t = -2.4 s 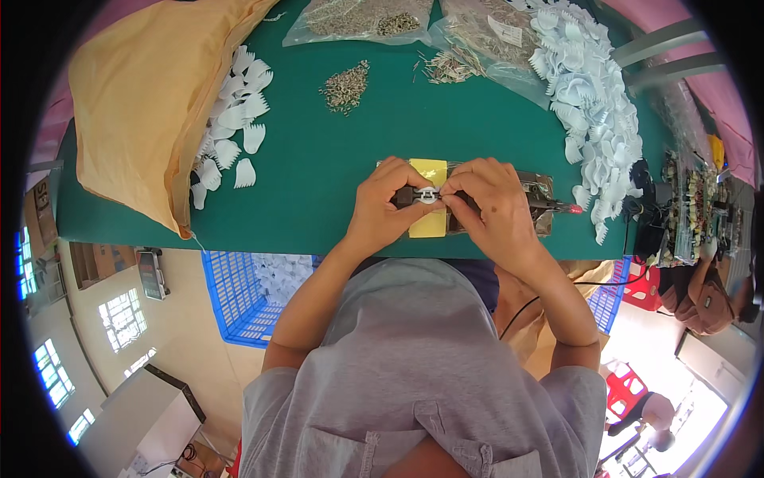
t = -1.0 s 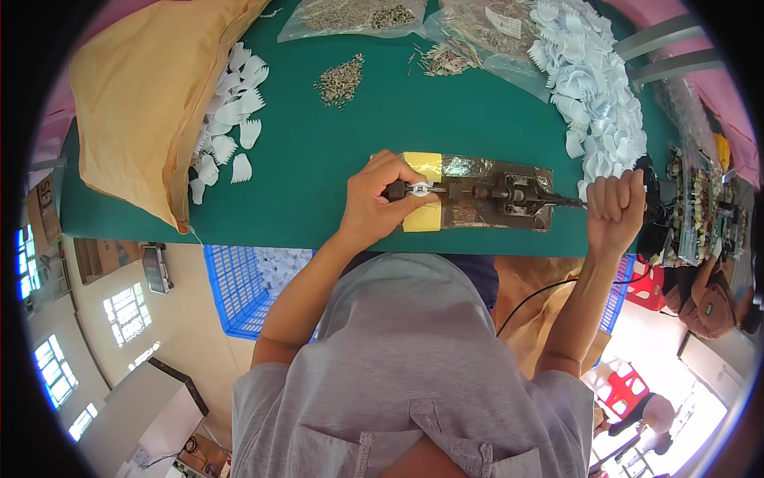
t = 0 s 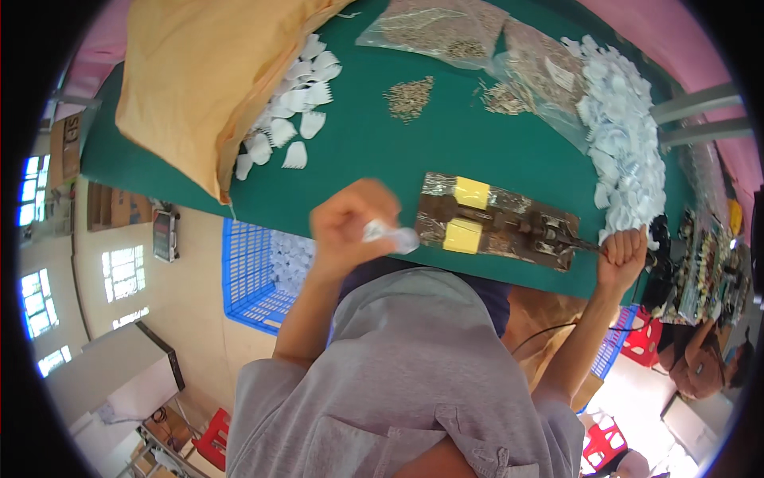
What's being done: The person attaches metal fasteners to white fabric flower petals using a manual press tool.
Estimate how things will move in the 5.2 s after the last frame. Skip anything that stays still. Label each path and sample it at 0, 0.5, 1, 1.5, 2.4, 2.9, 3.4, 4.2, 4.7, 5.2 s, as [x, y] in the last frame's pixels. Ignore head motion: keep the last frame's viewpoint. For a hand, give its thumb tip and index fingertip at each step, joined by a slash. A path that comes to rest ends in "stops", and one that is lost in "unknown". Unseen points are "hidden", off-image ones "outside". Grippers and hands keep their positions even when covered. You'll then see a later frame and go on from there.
white toothed petal piece: hidden [281, 149] [404, 216] [464, 229] [466, 214] stops
white toothed petal piece: hidden hidden hidden hidden [480, 202] [539, 205] [545, 190] stops
white toothed petal piece: hidden hidden hidden hidden hidden [513, 154] [501, 164] [465, 204] stops
left hand: [399, 247]/[383, 224] [290, 151]/[279, 142] [398, 219]/[394, 202] [457, 234]/[464, 228] [452, 213]/[463, 174] [458, 222]/[467, 182] [453, 217]/[460, 178] [456, 218]/[459, 163] [459, 221]/[461, 165] [457, 220]/[465, 167]
right hand: [646, 227]/[636, 254] [617, 212]/[604, 225] [595, 195]/[601, 184] [603, 199]/[600, 188] [479, 208]/[470, 195] [547, 189]/[544, 189] [505, 157]/[509, 149] [475, 210]/[468, 200] [479, 207]/[476, 196] [480, 224]/[485, 220]

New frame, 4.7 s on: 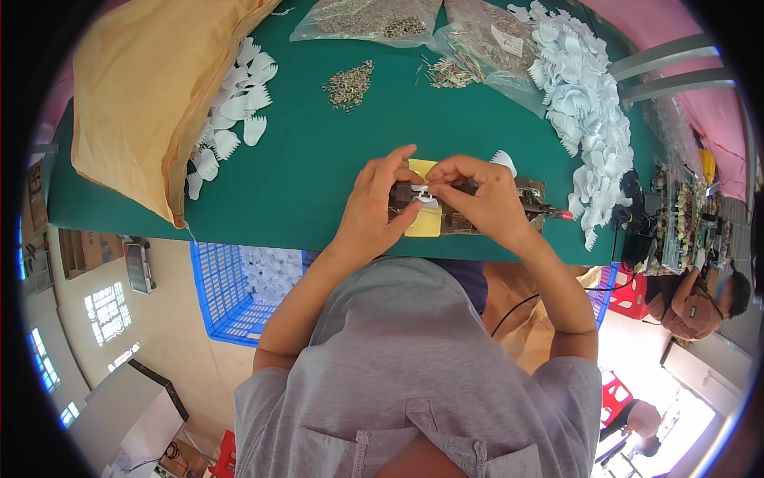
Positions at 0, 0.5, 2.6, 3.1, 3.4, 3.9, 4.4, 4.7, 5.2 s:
small metal fastener: hidden hidden hidden hidden hidden hidden [424, 137] [424, 192] [425, 193]
left hand: [417, 206]/[410, 148] [415, 205]/[415, 150] [421, 205]/[427, 183] unknown
right hand: [435, 189]/[431, 177] [439, 205]/[444, 201] [447, 197]/[447, 192] [463, 190]/[467, 175] [419, 121]/[415, 112] [365, 109]/[369, 103] [424, 133]/[426, 133] [431, 194]/[433, 188] [433, 191]/[437, 188]

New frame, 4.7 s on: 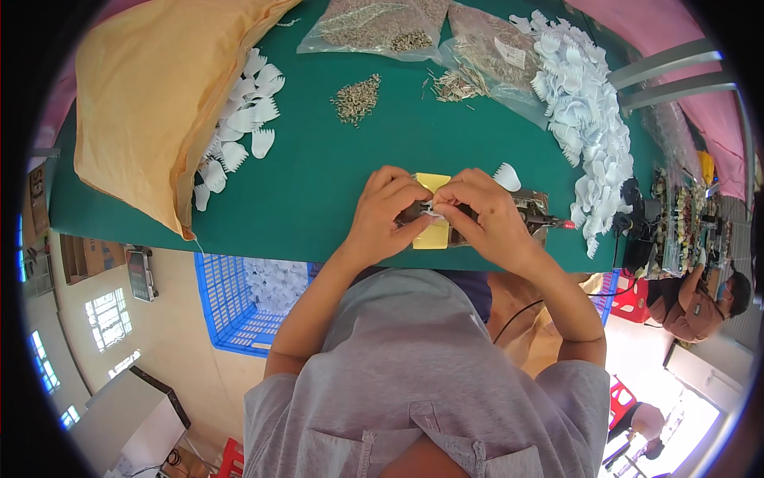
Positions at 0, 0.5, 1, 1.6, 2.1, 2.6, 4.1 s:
red-tipped press lever: [566, 223] [566, 223] [566, 223] [566, 223] [571, 223] [585, 222] hidden
left hand: [429, 222]/[427, 200] [430, 224]/[427, 202] [427, 222]/[426, 202] [432, 219]/[426, 202] [433, 217]/[424, 203] [431, 217]/[426, 204] [253, 150]/[252, 139]
right hand: [439, 210]/[440, 203] [441, 206]/[444, 203] [439, 210]/[444, 206] [490, 189]/[492, 183] [573, 202]/[574, 215] [619, 189]/[606, 219] [498, 182]/[515, 176]

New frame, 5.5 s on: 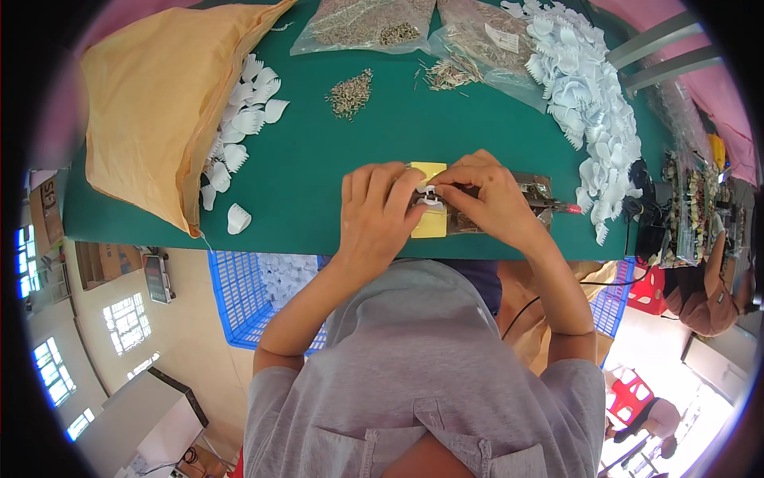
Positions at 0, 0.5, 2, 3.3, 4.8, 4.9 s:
left hand: [421, 208]/[425, 179] [421, 210]/[426, 160] [424, 211]/[425, 181] [430, 213]/[431, 177] [430, 209]/[425, 188] [431, 209]/[425, 189]
right hand: [443, 193]/[438, 186] [444, 195]/[435, 190] [472, 100]/[476, 96] [385, 108]/[381, 98] [444, 194]/[446, 190] [443, 195]/[445, 191]

